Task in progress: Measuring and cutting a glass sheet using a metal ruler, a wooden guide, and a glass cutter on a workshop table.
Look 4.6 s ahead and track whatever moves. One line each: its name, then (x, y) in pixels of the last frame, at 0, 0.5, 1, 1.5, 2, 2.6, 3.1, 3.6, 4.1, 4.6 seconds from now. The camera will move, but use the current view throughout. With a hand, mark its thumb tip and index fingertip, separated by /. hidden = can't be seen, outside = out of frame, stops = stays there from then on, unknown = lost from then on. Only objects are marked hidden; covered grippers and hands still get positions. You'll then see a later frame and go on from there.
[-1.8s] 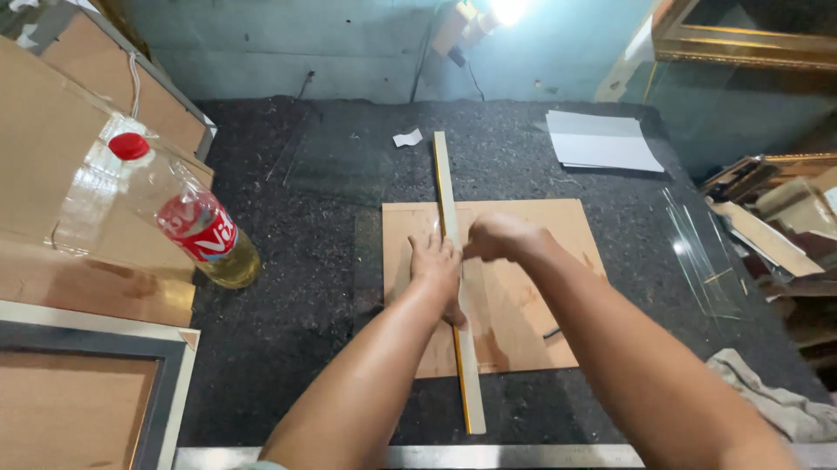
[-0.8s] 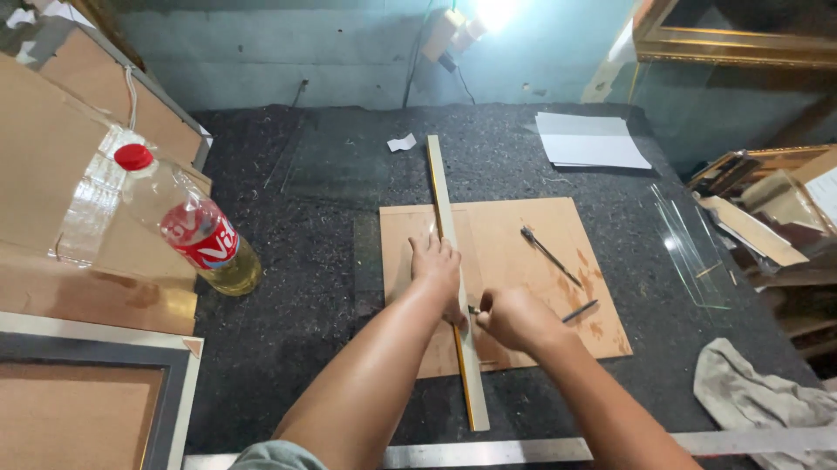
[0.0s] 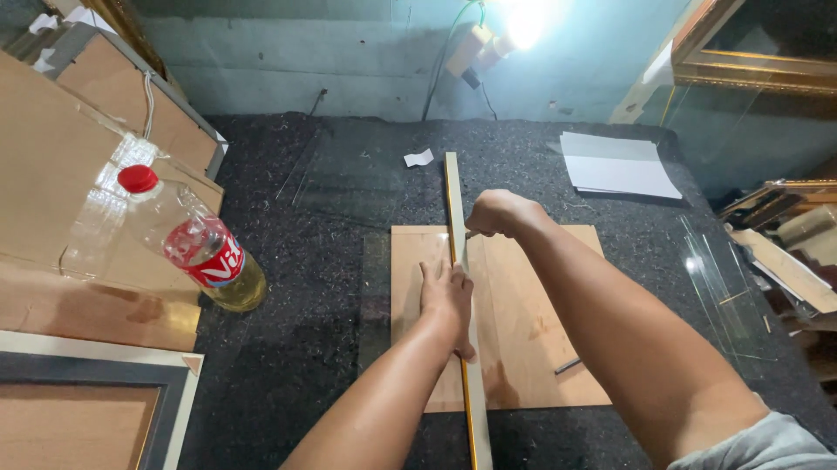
glass cutter: (473, 231) (476, 237) (480, 303) (505, 392) (477, 277) (470, 234) (471, 231) (470, 231) (478, 304) (510, 456)
left hand: (462, 310)/(473, 279) (464, 303)/(473, 282) (478, 361)/(470, 283) (472, 357)/(470, 285) (470, 320)/(473, 282) (462, 314)/(471, 280) (464, 320)/(469, 279) (470, 359)/(466, 282) (470, 359)/(470, 286) (478, 380)/(468, 292)
right hand: (485, 226)/(488, 234) (487, 235)/(491, 247) (488, 314)/(493, 314) (509, 400)/(505, 394) (487, 288)/(482, 281) (476, 220)/(489, 235) (478, 243)/(481, 236) (480, 223)/(483, 229) (473, 305)/(481, 304) outside

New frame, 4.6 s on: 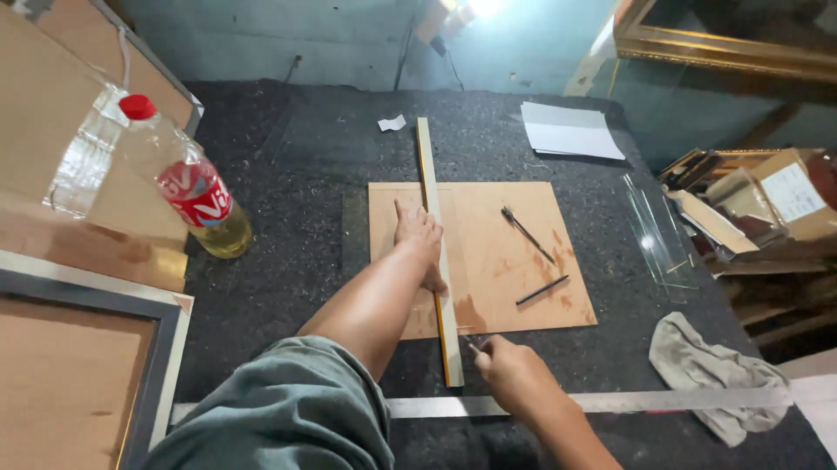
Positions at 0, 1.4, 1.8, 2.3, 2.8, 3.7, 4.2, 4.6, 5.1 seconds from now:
wooden guide strip: (437, 240) (490, 228) stops
glass cutter: (475, 349) (542, 317) stops
clear glass sheet: (398, 257) (406, 257) (399, 249) (400, 249) (401, 265) (481, 262) (522, 252) (505, 248) (435, 262)
narrow glass offcut strip: hidden hidden hidden hidden hidden (706, 257) (688, 225) (708, 235) hidden
left hand: (447, 297)/(437, 226) (354, 307)/(331, 310) (343, 297)/(340, 289) (339, 297)/(340, 293) (333, 283)/(309, 319) (609, 271)/(582, 308) (664, 283)/(638, 314) (600, 273)/(585, 308) (459, 306)/(448, 313)
right hand: (481, 353)/(482, 361) (446, 310)/(466, 289) (464, 293)/(460, 289) (469, 296)/(470, 287) (493, 312)/(497, 308) (708, 303)/(706, 297) (695, 274)/(691, 273) (741, 272)/(729, 273) (580, 286)/(565, 281)

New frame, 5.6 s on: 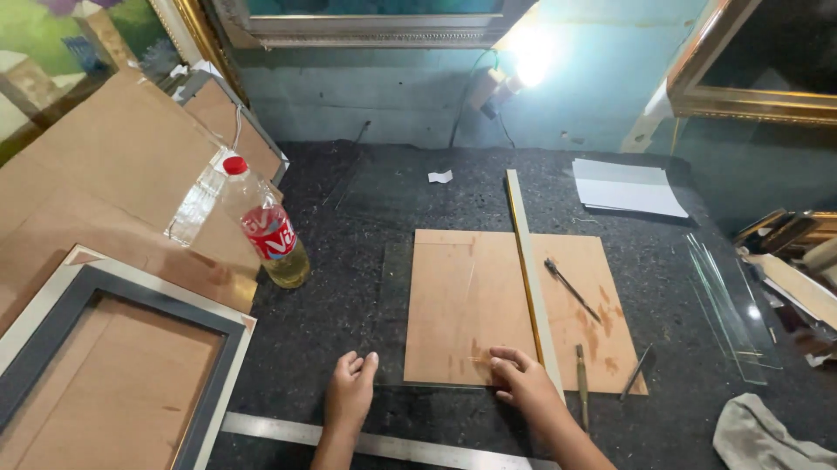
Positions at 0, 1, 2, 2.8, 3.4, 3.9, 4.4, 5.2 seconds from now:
clear glass sheet: (438, 311) (507, 275) (616, 291) (664, 181) (659, 134) (647, 125) stops
left hand: (373, 352)/(354, 355) (498, 319)/(503, 318) (440, 310)/(450, 314) (564, 246)/(567, 251) (574, 200)/(576, 209) (587, 177)/(589, 184) (588, 180)/(590, 190) (531, 252)/(541, 267)
right hand: (494, 359)/(487, 354) (519, 234)/(514, 254) (589, 325)/(598, 309) (668, 188)/(671, 191) (643, 150)/(640, 157) (651, 104)/(645, 126) (656, 103)/(646, 126) (676, 228)/(668, 226)

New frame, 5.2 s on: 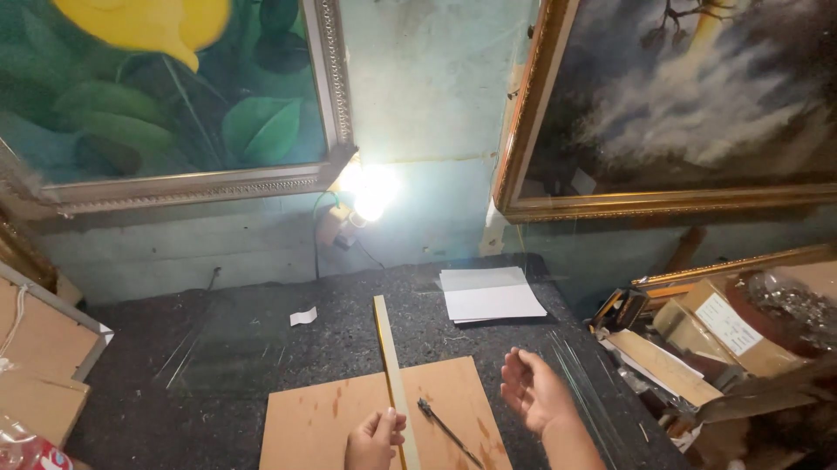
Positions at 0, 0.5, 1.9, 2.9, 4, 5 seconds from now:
wooden guide strip: (398, 398) (398, 398) (398, 398) (398, 398) (415, 401) (426, 450)
clear glass sheet: hidden (470, 256) (475, 256) (467, 288) outside outside
left hand: (389, 409)/(404, 422) (414, 291)/(414, 288) (433, 253)/(418, 243) (392, 272)/(405, 283) outside outside
right hand: (522, 352)/(515, 351) (537, 275)/(533, 281) (525, 257)/(526, 250) (540, 279)/(539, 280) outside outside

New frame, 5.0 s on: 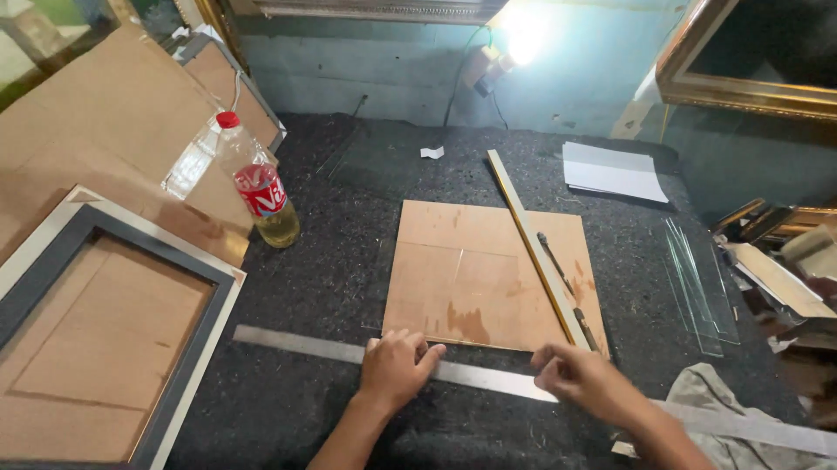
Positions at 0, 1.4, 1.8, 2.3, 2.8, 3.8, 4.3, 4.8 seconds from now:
long metal ruler: (562, 390) (629, 347) (630, 347) (609, 341) stops
black pen: hidden hidden hidden hidden (615, 307) (540, 299) stops
left hand: (442, 347)/(421, 359) (394, 312)/(358, 319) stops
right hand: (540, 381)/(534, 375) (633, 339)/(641, 347) (592, 359)/(596, 353) (641, 364)/(641, 365) (613, 317)/(614, 308) (516, 304)/(520, 302) (519, 304)/(524, 310) (519, 304)/(521, 312)

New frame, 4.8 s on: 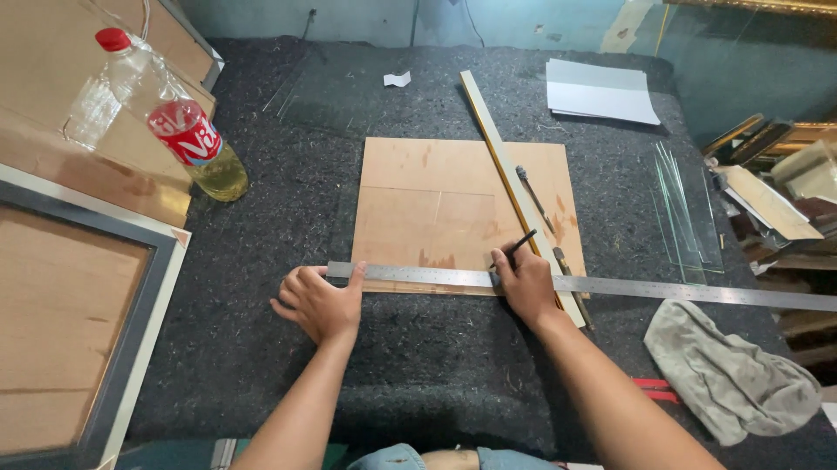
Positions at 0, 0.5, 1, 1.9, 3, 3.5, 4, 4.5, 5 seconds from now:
long metal ruler: (595, 286) (596, 286) (607, 288) (586, 213) (582, 206) (569, 205) stops
black pen: (515, 247) (516, 246) (604, 290) (603, 222) (601, 164) (521, 175) stops
left hand: (360, 267)/(323, 273) (359, 267)/(322, 273) (356, 268)/(321, 275) (344, 195)/(320, 207) (367, 193)/(339, 195) stops
right hand: (495, 251)/(498, 259) (493, 252)/(496, 261) (582, 290)/(582, 268) (587, 231)/(575, 216) (579, 142)/(554, 151) (501, 174)/(501, 183) stops

